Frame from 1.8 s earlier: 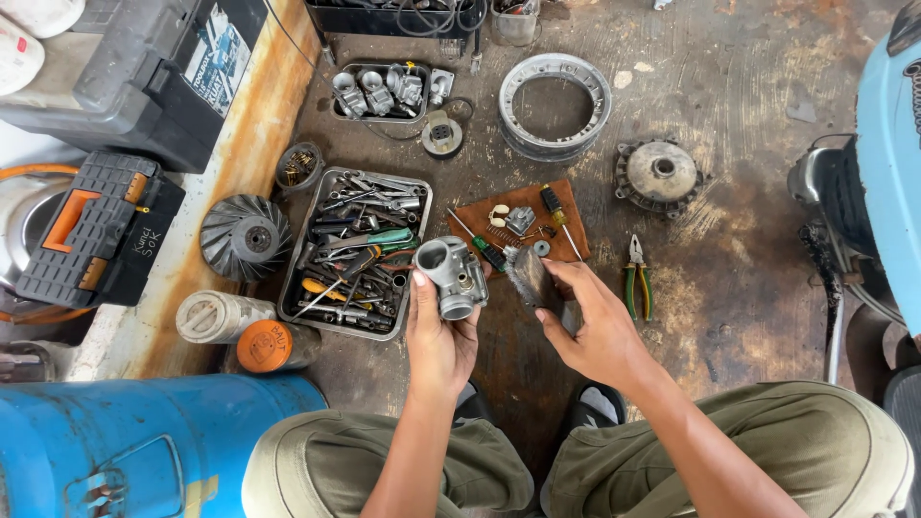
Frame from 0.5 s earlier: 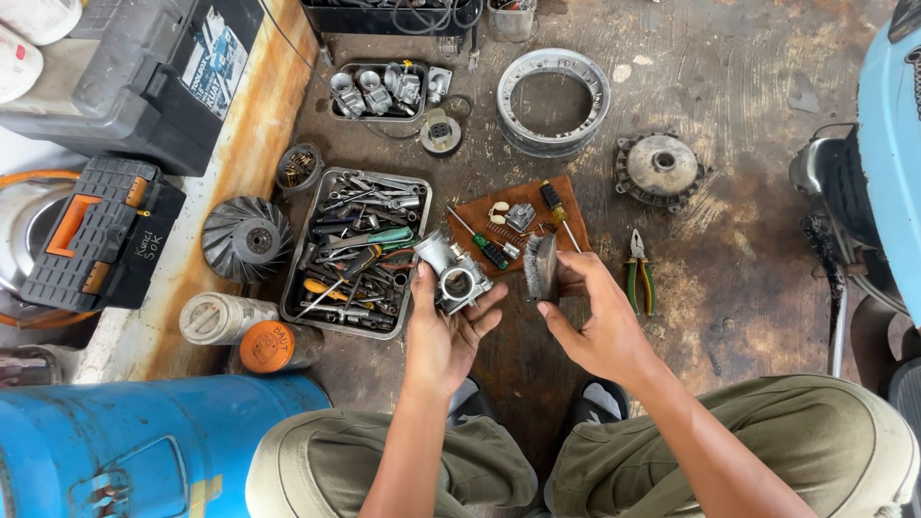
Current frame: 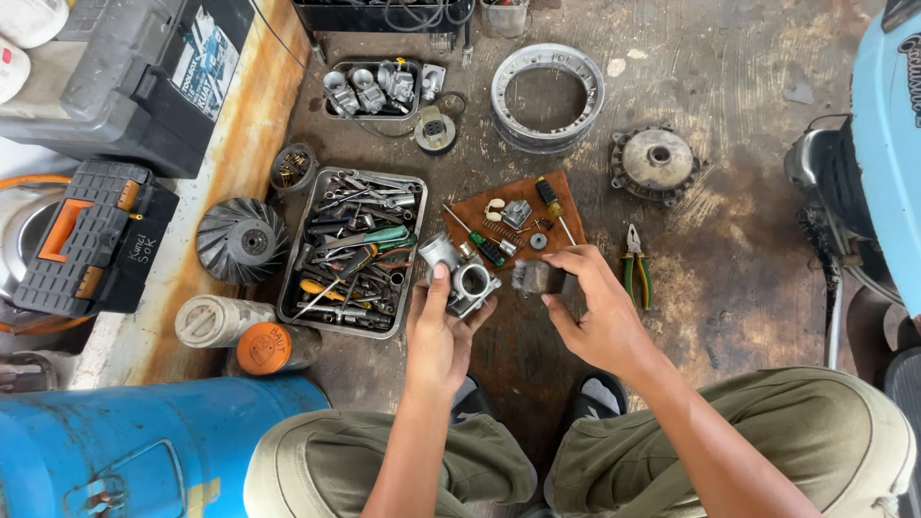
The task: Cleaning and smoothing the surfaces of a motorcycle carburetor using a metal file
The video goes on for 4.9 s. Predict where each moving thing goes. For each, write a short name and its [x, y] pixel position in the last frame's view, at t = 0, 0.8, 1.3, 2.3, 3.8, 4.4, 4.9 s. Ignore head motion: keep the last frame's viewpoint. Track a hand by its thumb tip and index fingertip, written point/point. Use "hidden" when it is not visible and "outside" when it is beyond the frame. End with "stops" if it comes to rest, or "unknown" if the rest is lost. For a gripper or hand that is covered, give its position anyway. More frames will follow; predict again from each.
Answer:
wooden-handled wire brush: [541, 278] [533, 312] [531, 330] [564, 289] [530, 319] [516, 322] [528, 314]
left hand: [434, 263]/[441, 274] [455, 272]/[439, 257] [478, 286]/[462, 272] [466, 287]/[449, 270] [455, 283]/[444, 270] [451, 286]/[450, 273] [434, 278]/[453, 271]
right hand: [549, 295]/[547, 258] [535, 318]/[538, 263] [517, 317]/[525, 275] [568, 277]/[569, 241] [529, 330]/[520, 276] [517, 350]/[519, 276] [528, 336]/[530, 266]

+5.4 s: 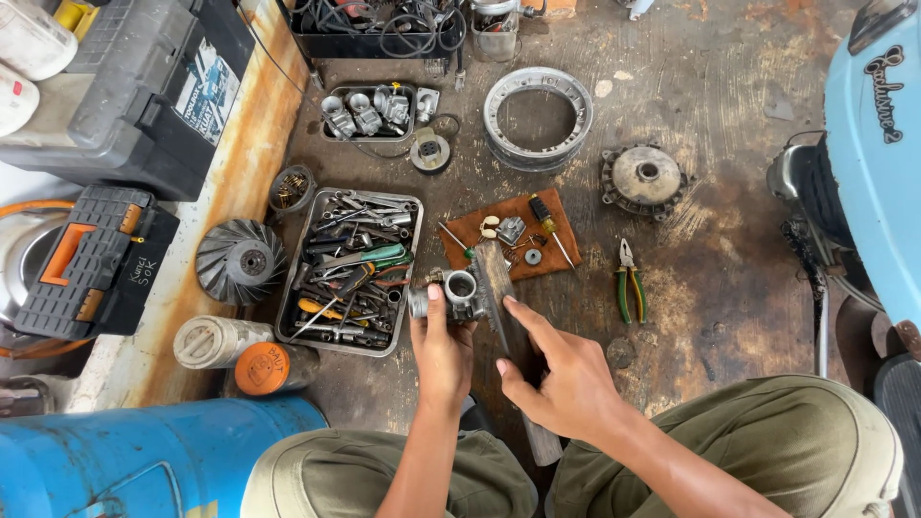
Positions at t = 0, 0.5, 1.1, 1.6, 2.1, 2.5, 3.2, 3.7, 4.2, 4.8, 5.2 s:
silver metal carburetor body: [448, 296] [461, 294] [451, 293] [471, 294] [454, 291] [452, 290] [460, 290] [450, 286] [460, 310] [445, 316] [448, 319]
wooden-handled wire brush: [514, 342] [520, 339] [541, 311] [536, 318] [526, 329] [528, 329] [540, 324] [543, 331] [517, 332] [519, 318] [537, 302]
left hand: [430, 294]/[443, 285] [466, 298]/[453, 281] [447, 295]/[438, 281] [472, 303]/[459, 279] [424, 296]/[445, 279] [424, 297]/[438, 275] [468, 298]/[457, 282] [433, 297]/[441, 277] [453, 321]/[455, 285] [435, 333]/[435, 303] [438, 339]/[438, 309]
right hand: [509, 367]/[511, 298] [510, 354]/[508, 309] [532, 327]/[539, 272] [528, 340]/[537, 280] [521, 359]/[530, 296] [526, 357]/[534, 290] [538, 341]/[541, 278] [538, 351]/[544, 287] [517, 368]/[514, 305] [519, 365]/[516, 316] [534, 337]/[536, 276]

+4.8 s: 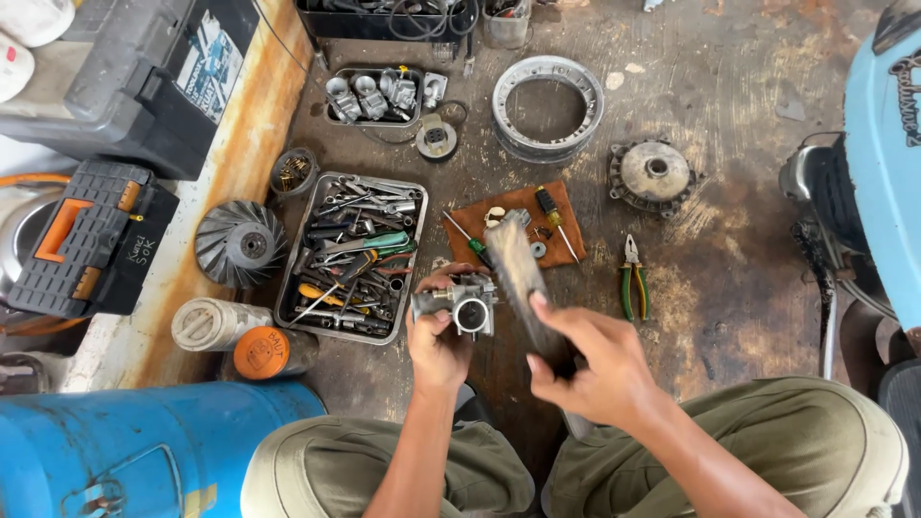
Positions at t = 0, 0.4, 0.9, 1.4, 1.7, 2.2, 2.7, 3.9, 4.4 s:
silver metal carburetor body: [458, 305] [461, 308] [465, 309] [467, 305] [465, 301] [469, 303] [474, 304] [476, 286] [471, 293]
wooden-handled wire brush: [535, 311] [554, 296] [555, 277] [542, 281] [532, 278] [523, 290] [538, 274] stops
left hand: [447, 321]/[448, 291] [450, 328]/[451, 298] [458, 331]/[455, 301] [463, 329]/[457, 299] [463, 323]/[453, 299] [467, 321]/[457, 298] [474, 325]/[463, 301] [470, 291]/[461, 271] [487, 303]/[453, 279]
right hand: [532, 358]/[532, 308] [548, 331]/[555, 268] [566, 320]/[580, 254] [551, 321]/[555, 267] [547, 308]/[553, 279] [534, 327]/[542, 291] [542, 317]/[557, 276] [545, 318]/[562, 271] [544, 319]/[556, 276]

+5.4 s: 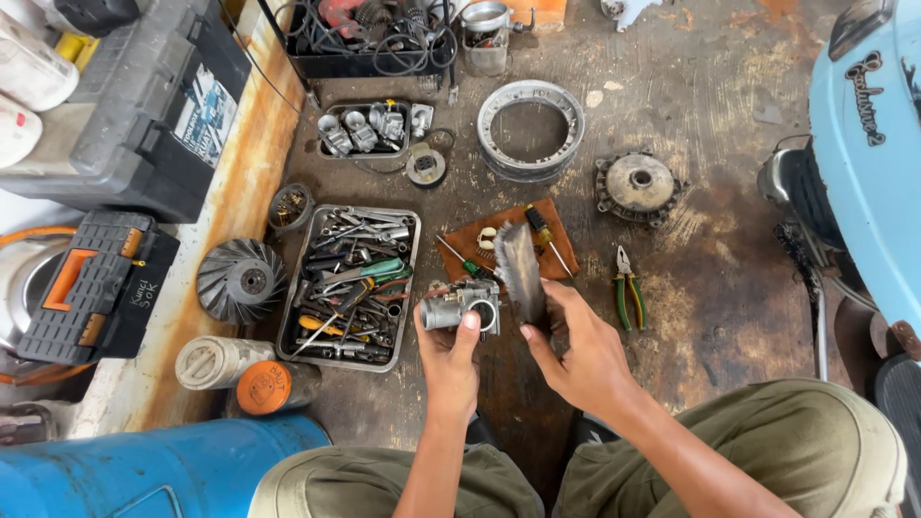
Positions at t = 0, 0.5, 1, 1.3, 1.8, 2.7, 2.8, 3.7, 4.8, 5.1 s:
silver metal carburetor body: [462, 308] [462, 310] [460, 312] [469, 315] [460, 314] [457, 321] [436, 317] [463, 314] stops
wooden-handled wire brush: [527, 285] [523, 288] [518, 299] [518, 293] [525, 287] [512, 298] [527, 288] stops
left hand: [477, 316]/[445, 292] [470, 314]/[444, 292] [456, 312]/[448, 298] [456, 314]/[455, 294] [447, 316]/[452, 293] [448, 321]/[454, 296] [419, 322]/[423, 294] [455, 318]/[451, 283] [462, 320]/[452, 289] [466, 321]/[453, 289]

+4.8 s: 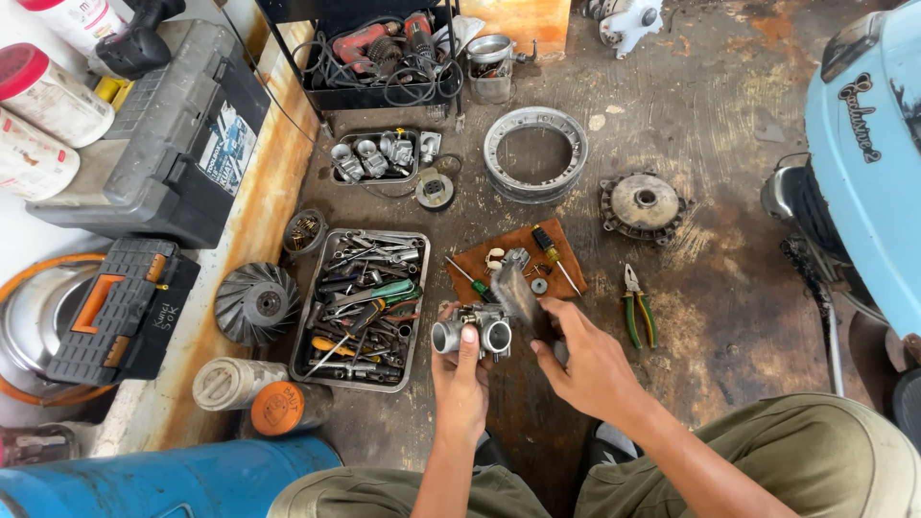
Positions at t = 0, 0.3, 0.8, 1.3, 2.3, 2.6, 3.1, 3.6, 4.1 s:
silver metal carburetor body: [472, 332] [475, 332] [469, 331] [470, 334] [466, 334] [466, 333] [447, 330] [457, 334] [455, 332]
left hand: [469, 335]/[459, 305] [473, 336]/[460, 306] [465, 334]/[460, 307] [463, 334]/[460, 308] [451, 333]/[466, 318] [452, 332]/[466, 315] [430, 331]/[437, 305] [437, 332]/[453, 312] [439, 331]/[450, 312]

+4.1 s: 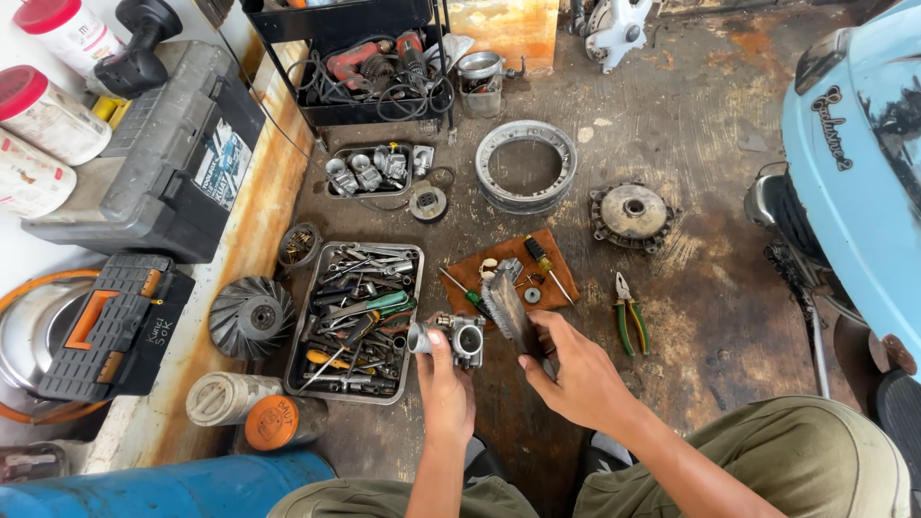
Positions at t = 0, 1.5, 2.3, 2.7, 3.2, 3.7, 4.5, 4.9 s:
left hand: [432, 339]/[443, 321] [444, 342]/[443, 319] [456, 342]/[451, 316] [454, 344]/[445, 317] [438, 348]/[440, 315] [422, 342]/[444, 322] [444, 340]/[458, 319] [456, 339]/[454, 313]

